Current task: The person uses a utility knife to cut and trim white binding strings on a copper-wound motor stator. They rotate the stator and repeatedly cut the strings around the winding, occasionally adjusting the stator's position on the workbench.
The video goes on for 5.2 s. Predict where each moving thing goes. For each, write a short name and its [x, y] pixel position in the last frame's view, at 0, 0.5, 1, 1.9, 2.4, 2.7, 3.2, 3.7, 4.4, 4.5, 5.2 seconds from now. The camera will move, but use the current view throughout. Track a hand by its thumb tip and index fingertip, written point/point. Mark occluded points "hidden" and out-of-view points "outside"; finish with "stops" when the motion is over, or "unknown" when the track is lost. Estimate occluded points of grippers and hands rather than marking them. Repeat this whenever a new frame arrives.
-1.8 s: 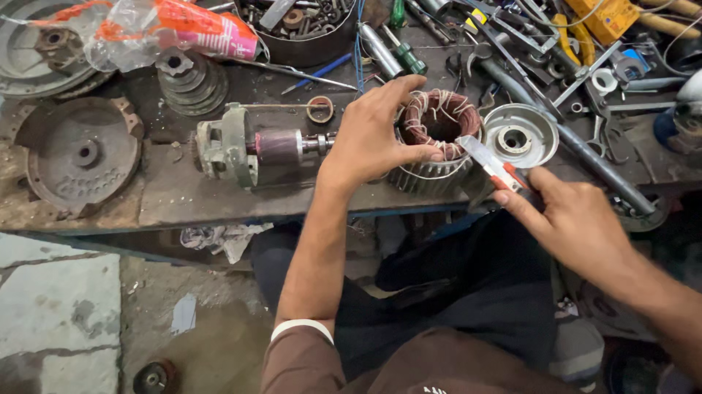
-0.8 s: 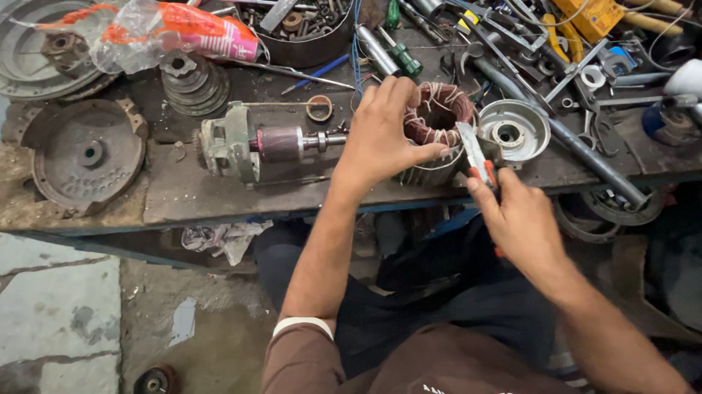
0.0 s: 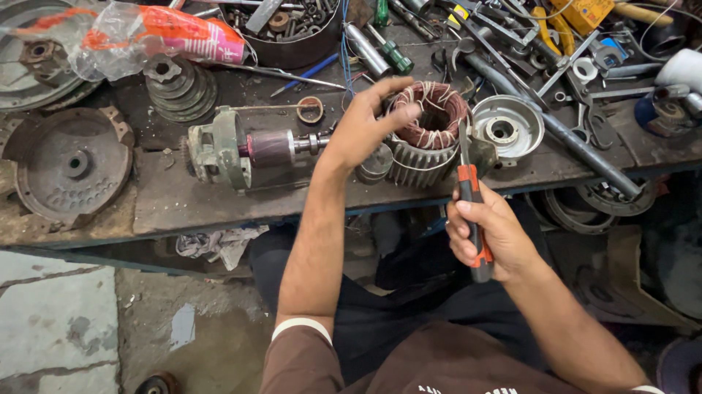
orange and black utility knife: [471, 200] [472, 188] [488, 164] [502, 195] [491, 166] [482, 147] [478, 155] [478, 154] [483, 157] [482, 163] [486, 165]
left hand: [415, 113]/[413, 82] [416, 127]/[411, 82] [420, 131]/[412, 82] [417, 140]/[404, 81] [440, 163]/[414, 98] [445, 164]/[415, 116] [445, 163]/[414, 117] [445, 115]/[445, 105] [454, 121]/[452, 113] stops
right hand: [462, 204]/[459, 197] [449, 190]/[455, 172] [483, 177]/[499, 151] [486, 208]/[497, 180] [487, 193]/[496, 146] [479, 174]/[487, 127] [473, 179]/[485, 128] [472, 180]/[485, 130] [474, 185]/[493, 132] [477, 191]/[491, 139] [481, 194]/[493, 144]

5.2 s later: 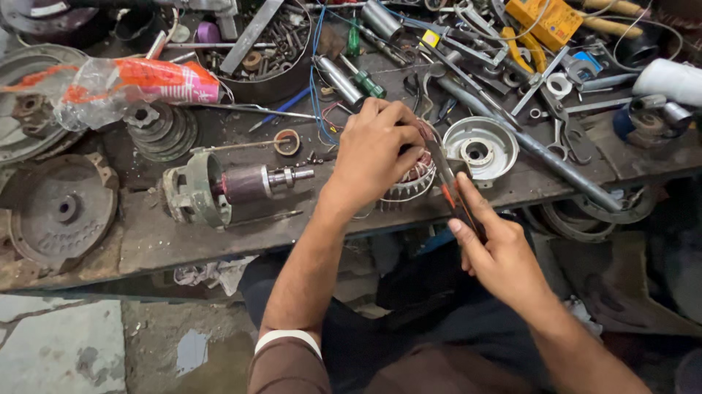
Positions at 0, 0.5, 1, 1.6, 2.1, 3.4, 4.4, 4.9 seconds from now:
orange and black utility knife: [454, 197] [458, 205] [463, 202] [470, 208] [484, 206] [469, 200] [457, 184] [471, 195]
right hand: [452, 226]/[460, 175] [457, 237]/[463, 183] [468, 231]/[466, 178] [470, 233]/[468, 177] [487, 235]/[487, 184] [466, 223]/[461, 166] [457, 203]/[452, 158] [474, 206]/[464, 165]

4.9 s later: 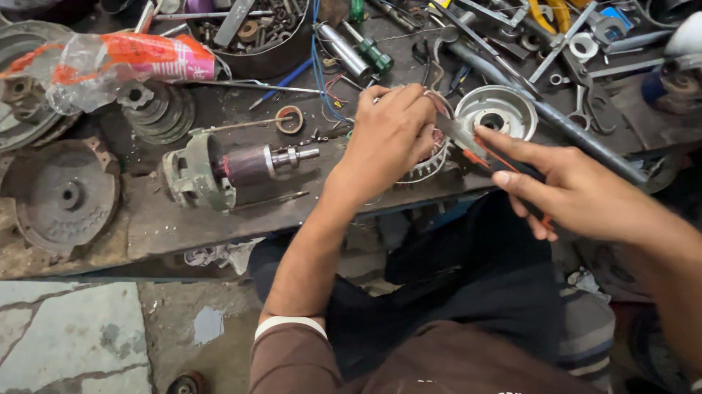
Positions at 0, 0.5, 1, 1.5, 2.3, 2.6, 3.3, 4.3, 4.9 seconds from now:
orange and black utility knife: [491, 167] [546, 177] [505, 192] [482, 185] [492, 179] [498, 175] [531, 187] [481, 180] [464, 169]
right hand: [495, 180]/[484, 134] [549, 197]/[553, 138] [506, 217]/[510, 164] [484, 213]/[486, 159] [502, 195]/[484, 141] [495, 173]/[477, 130] [511, 208]/[558, 151] [470, 205]/[501, 151] [455, 191]/[476, 137]

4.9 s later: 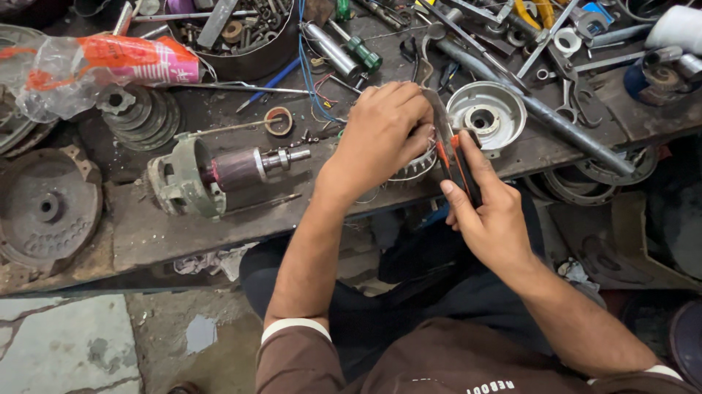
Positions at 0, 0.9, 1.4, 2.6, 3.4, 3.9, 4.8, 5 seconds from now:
orange and black utility knife: [452, 162] [453, 181] [445, 171] [463, 167] [452, 152] [461, 156] [466, 165] [470, 167]
left hand: [429, 131]/[422, 122] [426, 128]/[424, 116] [423, 125]/[420, 112] [432, 121]/[424, 116] [431, 120]/[421, 112] stops
right hand: [443, 185]/[462, 130] [443, 207]/[463, 157] [441, 200]/[455, 152] [454, 192]/[474, 143] [449, 184]/[458, 135] [457, 187]/[467, 130] [467, 190]/[473, 140] [477, 193]/[475, 143]

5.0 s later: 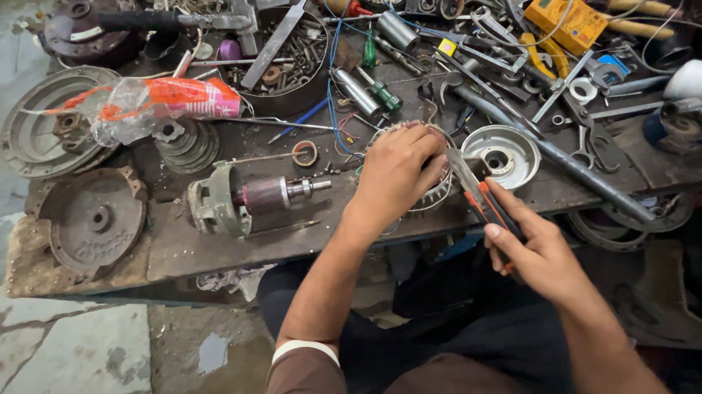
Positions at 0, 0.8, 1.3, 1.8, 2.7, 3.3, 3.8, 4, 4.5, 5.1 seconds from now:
orange and black utility knife: [484, 207] [504, 222] [506, 219] [511, 218] [543, 221] [513, 300] [495, 234] [509, 216] [483, 205] [476, 201]
right hand: [490, 232]/[489, 184] [506, 243]/[501, 215] [508, 241]/[498, 232] [513, 234]/[498, 234] [561, 238]/[522, 232] [514, 322]/[505, 308] [498, 264]/[511, 227] [514, 244]/[526, 208] [489, 238]/[494, 197] [485, 237]/[486, 193]

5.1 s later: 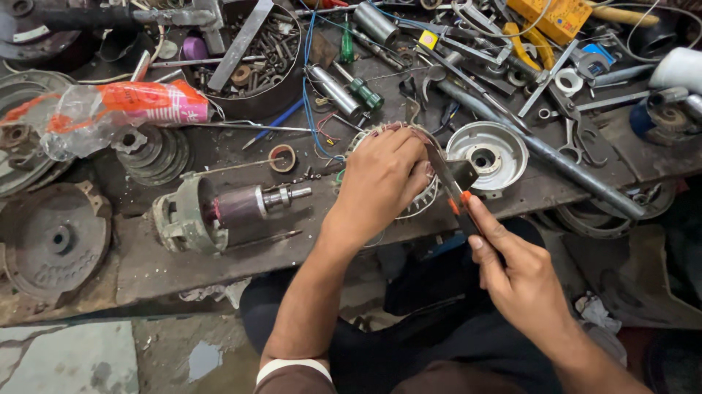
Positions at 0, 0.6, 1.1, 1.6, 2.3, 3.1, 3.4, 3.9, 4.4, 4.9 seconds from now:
copper-wound motor stator: [399, 170] [393, 175] [394, 178] [392, 177] [408, 162] [397, 159] [394, 166] [400, 187] [383, 201] [407, 161]
orange and black utility knife: [462, 206] [454, 216] [457, 205] [580, 124] [578, 124] [573, 142] [594, 146] [592, 100] [581, 121] [556, 151]
left hand: [427, 166]/[419, 161] [420, 172]/[416, 159] [420, 168]/[417, 152] [453, 199]/[433, 187] [433, 196]/[412, 188] [422, 200]/[408, 184] [426, 199]/[413, 182] [442, 227]/[415, 206] [435, 229]/[401, 198] [394, 160]/[361, 129]
right hand: [471, 244]/[472, 198] [465, 254]/[455, 212] [464, 243]/[468, 203] [561, 151]/[597, 109] [553, 161]/[593, 129] [546, 163]/[577, 147] [568, 163]/[598, 152] [571, 136]/[589, 119] [560, 148]/[577, 133] [536, 181]/[550, 152]

